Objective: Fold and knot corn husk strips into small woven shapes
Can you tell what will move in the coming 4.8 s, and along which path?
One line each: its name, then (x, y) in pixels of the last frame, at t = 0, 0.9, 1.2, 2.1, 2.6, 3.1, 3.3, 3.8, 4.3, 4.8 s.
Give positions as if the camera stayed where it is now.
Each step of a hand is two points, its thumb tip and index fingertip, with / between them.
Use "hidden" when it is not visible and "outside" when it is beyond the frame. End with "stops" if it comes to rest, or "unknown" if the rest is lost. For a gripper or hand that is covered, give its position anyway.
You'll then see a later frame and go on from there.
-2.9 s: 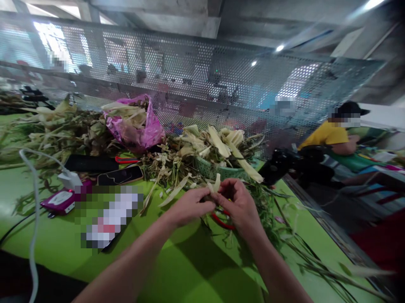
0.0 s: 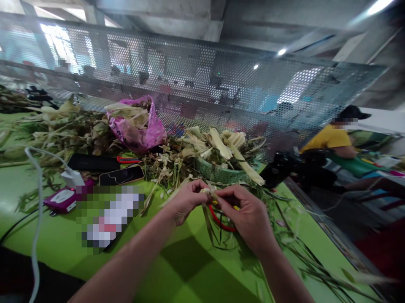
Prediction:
left hand: (214, 199)/(208, 193) (216, 200)/(207, 196) (216, 202)/(208, 196) (216, 205)/(209, 194) (215, 206)/(208, 200) (216, 205)/(209, 200) (215, 205)/(209, 200) (218, 204)/(208, 199) (215, 207)/(209, 201) (218, 194)/(209, 191)
right hand: (218, 199)/(216, 197) (218, 200)/(214, 199) (218, 199)/(215, 197) (221, 200)/(217, 199) (219, 202)/(217, 202) (219, 197)/(217, 196) (219, 198)/(216, 196) (220, 195)/(219, 191) (214, 198)/(219, 197) (226, 187)/(225, 185)

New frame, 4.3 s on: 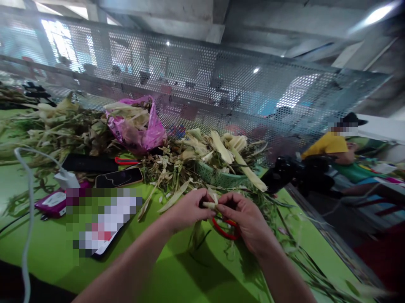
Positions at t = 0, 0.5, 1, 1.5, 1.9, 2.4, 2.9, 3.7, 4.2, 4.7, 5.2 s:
small knotted corn husk piece: (212, 205) (216, 197) (219, 194) (219, 195) (220, 195) (220, 197) (223, 198) (225, 208) (216, 195) stops
left hand: (217, 214)/(210, 207) (221, 201)/(211, 197) (223, 203)/(213, 195) (221, 205)/(217, 195) (218, 200)/(218, 194) (224, 202)/(225, 204) (226, 205)/(226, 206) (228, 213)/(226, 219) (224, 202)/(219, 200) (223, 200)/(217, 199) (209, 203)/(210, 203)
right hand: (216, 204)/(221, 203) (229, 193)/(227, 191) (217, 199)/(213, 193) (220, 198)/(217, 198) (221, 197)/(218, 196) (228, 194)/(225, 199) (232, 193)/(231, 199) (229, 194)/(229, 195) (221, 198)/(222, 207) (226, 198)/(228, 207) (215, 201)/(219, 185)

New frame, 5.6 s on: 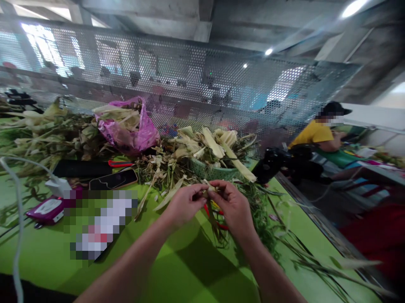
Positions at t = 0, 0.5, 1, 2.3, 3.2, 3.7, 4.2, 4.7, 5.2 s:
left hand: (207, 200)/(213, 190) (211, 193)/(211, 180) (205, 199)/(215, 186) (209, 192)/(209, 198) (205, 195)/(207, 199) (204, 199)/(209, 201) (203, 201)/(205, 202) (207, 191)/(212, 190) (207, 193)/(215, 187)
right hand: (211, 191)/(212, 184) (216, 189)/(226, 178) (211, 189)/(210, 186) (211, 192)/(212, 198) (216, 193)/(216, 197) (209, 196)/(207, 192) (212, 193)/(210, 192) (204, 193)/(203, 190) (208, 192)/(206, 189)

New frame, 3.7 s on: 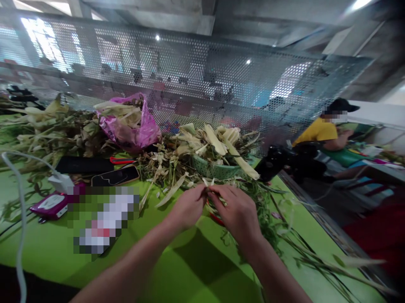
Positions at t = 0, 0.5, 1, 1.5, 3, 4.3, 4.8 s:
left hand: (206, 196)/(211, 199) (205, 198)/(208, 199) (209, 188)/(214, 187) (210, 190)/(218, 185) (207, 186)/(202, 192) (216, 197)/(214, 202) (207, 187)/(201, 197)
right hand: (211, 193)/(209, 190) (214, 190)/(212, 190) (207, 190)/(205, 188) (210, 189)/(208, 186) (213, 192)/(217, 201) (218, 188)/(219, 192) (215, 189)/(212, 187)

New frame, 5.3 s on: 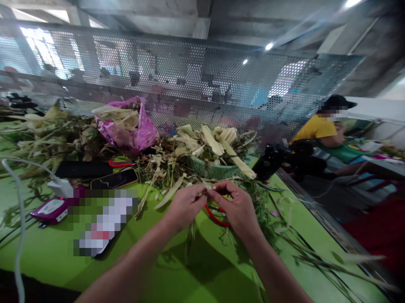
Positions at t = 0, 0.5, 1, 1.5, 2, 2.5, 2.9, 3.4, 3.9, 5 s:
small knotted corn husk piece: (207, 191) (211, 187) (209, 190) (206, 193) (205, 187) (202, 185) (203, 188) (203, 185) stops
left hand: (207, 196)/(205, 203) (215, 197)/(211, 194) (215, 198)/(210, 195) (210, 198)/(210, 192) (211, 191)/(209, 189) (204, 186)/(202, 185) (206, 190)/(203, 188) (205, 186)/(201, 186) (201, 183)/(197, 184) (203, 187)/(204, 186)
right hand: (210, 190)/(212, 191) (222, 183)/(225, 185) (218, 185)/(221, 187) (212, 188)/(213, 187) (211, 189)/(211, 185) (199, 195)/(202, 187) (204, 199)/(202, 198) (203, 193)/(203, 193) (200, 193)/(202, 194) (204, 191)/(205, 185)

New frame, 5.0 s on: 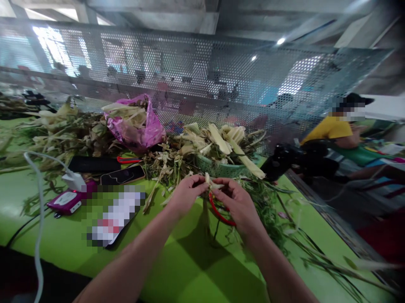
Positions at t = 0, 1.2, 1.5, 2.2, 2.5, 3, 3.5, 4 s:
left hand: (211, 185)/(212, 185) (210, 194)/(210, 196) (210, 195)/(210, 198) (210, 196)/(212, 199) (213, 195)/(214, 197) (217, 196)/(215, 197) (209, 182)/(206, 182) (208, 184)/(204, 185)
right hand: (212, 189)/(212, 183) (217, 192)/(220, 193) (218, 193)/(220, 195) (216, 191)/(218, 190) (218, 190)/(218, 192) (217, 190)/(218, 194) (211, 189)/(214, 189) (210, 196)/(209, 197)

